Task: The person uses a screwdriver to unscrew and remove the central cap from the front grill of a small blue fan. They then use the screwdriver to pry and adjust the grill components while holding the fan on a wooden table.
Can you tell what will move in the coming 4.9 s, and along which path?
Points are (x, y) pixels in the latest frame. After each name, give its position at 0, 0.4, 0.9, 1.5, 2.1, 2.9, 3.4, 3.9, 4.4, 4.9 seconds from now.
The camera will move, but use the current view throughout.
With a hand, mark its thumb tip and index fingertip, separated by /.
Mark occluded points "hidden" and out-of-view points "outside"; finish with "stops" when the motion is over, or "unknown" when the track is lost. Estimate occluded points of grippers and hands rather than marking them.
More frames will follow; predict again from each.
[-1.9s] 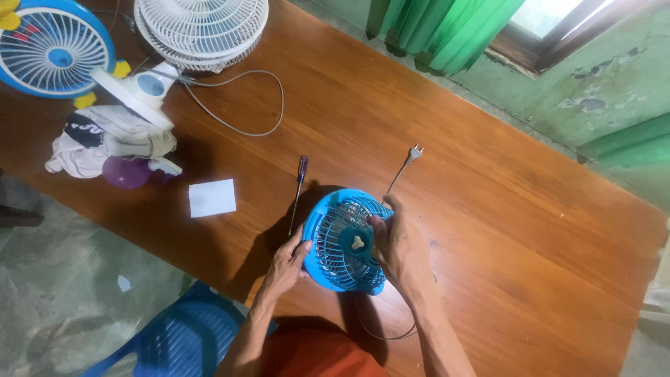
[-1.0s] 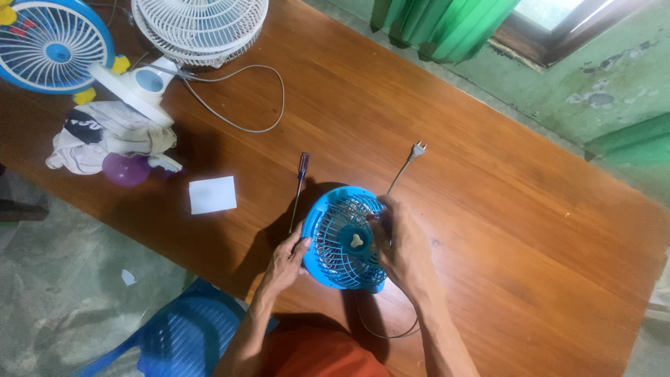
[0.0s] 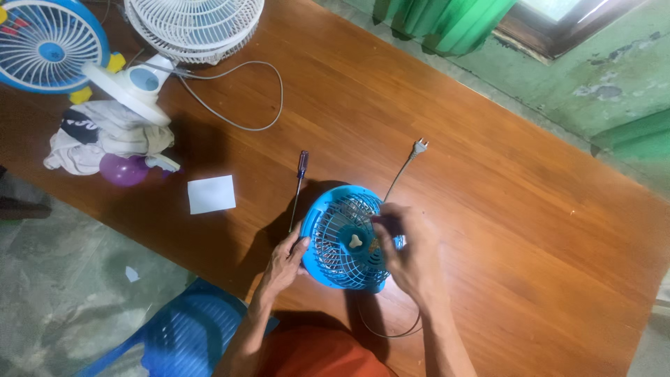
screwdriver with purple and red handle: (378, 219) (416, 217) (435, 254) (472, 301) (552, 370) outside outside outside outside outside
left hand: (305, 238)/(303, 216) (302, 235)/(299, 217) (301, 232)/(300, 218) (347, 278)/(329, 260) outside/(510, 353) outside outside outside outside outside
right hand: (378, 225)/(383, 208) (426, 221)/(442, 209) (466, 259)/(473, 259) (507, 313)/(500, 313) outside outside outside outside outside outside

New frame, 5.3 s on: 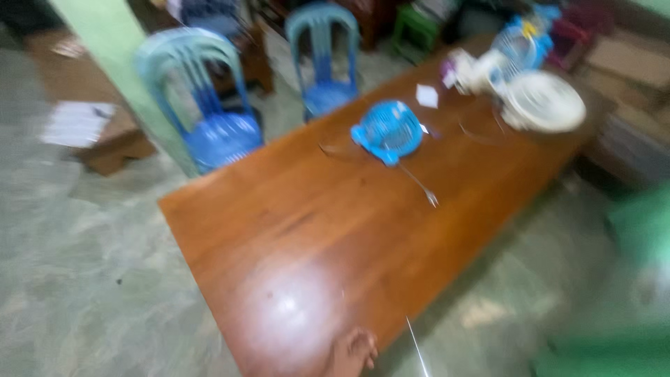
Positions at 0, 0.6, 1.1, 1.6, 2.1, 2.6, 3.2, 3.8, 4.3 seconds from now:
small blue fan: (388, 132) (388, 132) (388, 132) (388, 132) (390, 131) (391, 130) (431, 165) (443, 166) (440, 172)
screwdriver with purple and red handle: (422, 358) (472, 283) (495, 216) (494, 151) (458, 122) (429, 124) (473, 157) (504, 136) (495, 150)
left hand: (370, 338)/(372, 339) (406, 291)/(408, 294) (400, 227)/(403, 231) (394, 173)/(383, 177) (401, 161)/(376, 160) (404, 146)/(387, 145) (448, 179)/(429, 182) (461, 195)/(435, 199) (453, 200)/(432, 203)
right hand: (414, 348)/(409, 347) (474, 282)/(469, 281) (511, 222)/(511, 218) (505, 136)/(500, 140) (437, 108)/(435, 114) (410, 112)/(409, 117) (452, 149)/(449, 153) (493, 127)/(486, 131) (497, 133)/(492, 141)

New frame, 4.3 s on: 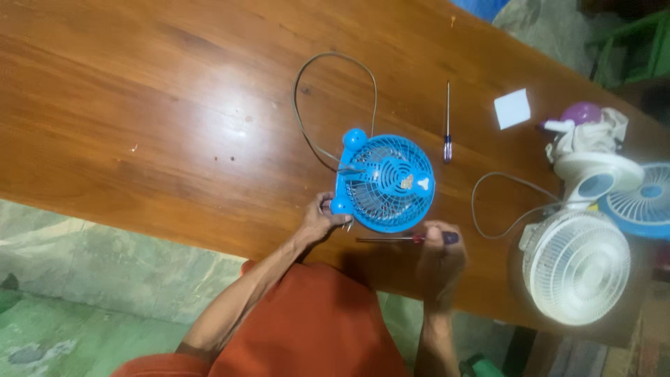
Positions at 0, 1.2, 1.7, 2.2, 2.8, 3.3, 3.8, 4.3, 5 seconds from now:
small blue fan: (385, 183) (398, 179) (398, 179) (396, 180) (395, 181) stops
screwdriver with purple and red handle: (410, 239) (433, 193) (430, 190) (417, 189) (413, 193) (413, 188) (417, 186) (414, 188) (411, 190)
left hand: (348, 217)/(336, 195) (347, 200)/(352, 188) (350, 201)/(354, 190) (350, 201)/(357, 193) (347, 203)/(356, 197) stops
right hand: (436, 229)/(427, 226) (457, 180)/(451, 182) (441, 178)/(453, 165) (424, 170)/(435, 178) (417, 177)/(426, 179) (418, 168)/(432, 172) (426, 167)/(440, 170) (414, 172)/(432, 169) (414, 174)/(428, 175)

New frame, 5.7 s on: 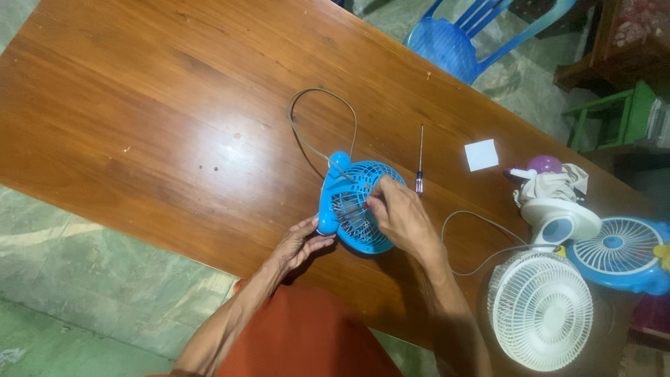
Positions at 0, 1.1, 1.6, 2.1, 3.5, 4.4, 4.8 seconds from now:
small blue fan: (362, 206) (361, 205) (362, 206) (360, 205) (359, 205) (379, 200) (381, 202)
screwdriver with purple and red handle: (366, 207) (368, 203) (367, 204) (365, 204) (364, 206) (415, 212) (414, 215)
left hand: (314, 219)/(325, 217) (314, 218)/(325, 217) (314, 218)/(324, 217) (313, 218)/(324, 217) (311, 218)/(322, 215) (334, 199)/(341, 201) (335, 205)/(340, 205)
right hand: (369, 195)/(378, 193) (371, 190)/(381, 192) (369, 193)/(379, 190) (367, 193)/(378, 189) (361, 192)/(375, 185) (431, 210)/(439, 206) (433, 207)/(439, 210)

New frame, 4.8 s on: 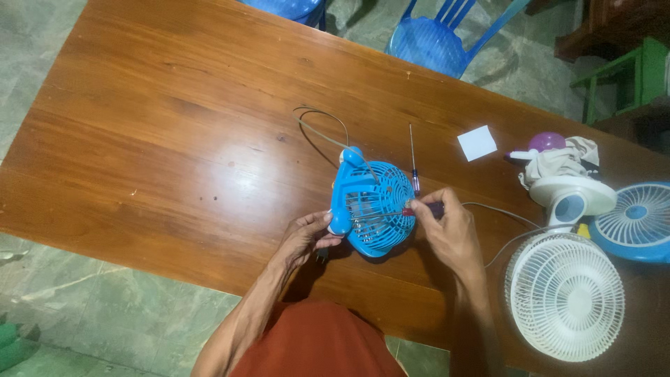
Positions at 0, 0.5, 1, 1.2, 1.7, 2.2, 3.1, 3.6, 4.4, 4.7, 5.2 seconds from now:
small blue fan: (373, 206) (373, 207) (371, 207) (371, 207) (370, 207) (366, 207) (364, 208) (363, 207) (359, 209) (352, 210) (353, 212)
screwdriver with purple and red handle: (400, 214) (400, 211) (395, 209) (394, 208) (391, 208) (385, 210) (379, 206) (374, 205) (387, 201) (380, 201) (362, 214)
left hand: (327, 216)/(335, 214) (328, 216)/(334, 213) (326, 216)/(333, 208) (325, 217)/(332, 209) (324, 218)/(332, 210) (322, 218)/(330, 210) (319, 218)/(328, 210) (317, 219)/(326, 211) (308, 218)/(319, 210) (297, 215)/(308, 211) (296, 220)/(303, 217)
right hand: (415, 203)/(424, 206) (415, 201)/(421, 199) (406, 198)/(411, 190) (407, 194)/(414, 187) (403, 197)/(410, 184) (396, 201)/(401, 184) (386, 200)/(393, 184) (380, 206)/(384, 182) (403, 194)/(411, 176) (398, 198)/(407, 185) (388, 213)/(392, 205)

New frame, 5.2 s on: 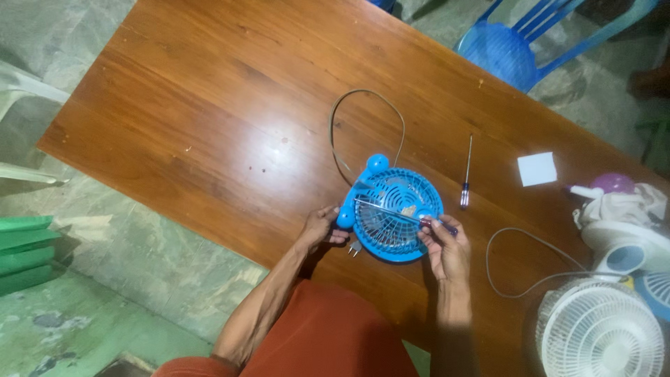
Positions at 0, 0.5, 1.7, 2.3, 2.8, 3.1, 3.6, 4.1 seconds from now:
screwdriver with purple and red handle: (408, 218) (400, 222) (356, 182) (354, 182) (389, 201) (432, 240) (433, 268) (430, 258)
left hand: (337, 208)/(343, 206) (323, 199)/(332, 197) (270, 135)/(270, 135) (270, 125)/(266, 128) (271, 151)/(271, 153) (323, 225)/(315, 221) (365, 252)/(369, 250) (368, 242)/(373, 238)
right hand: (437, 223)/(442, 216) (426, 228)/(428, 225) (381, 186)/(386, 186) (380, 188)/(384, 186) (414, 206)/(425, 204) (450, 239)/(468, 235) (452, 266)/(466, 261) (439, 253)/(457, 246)

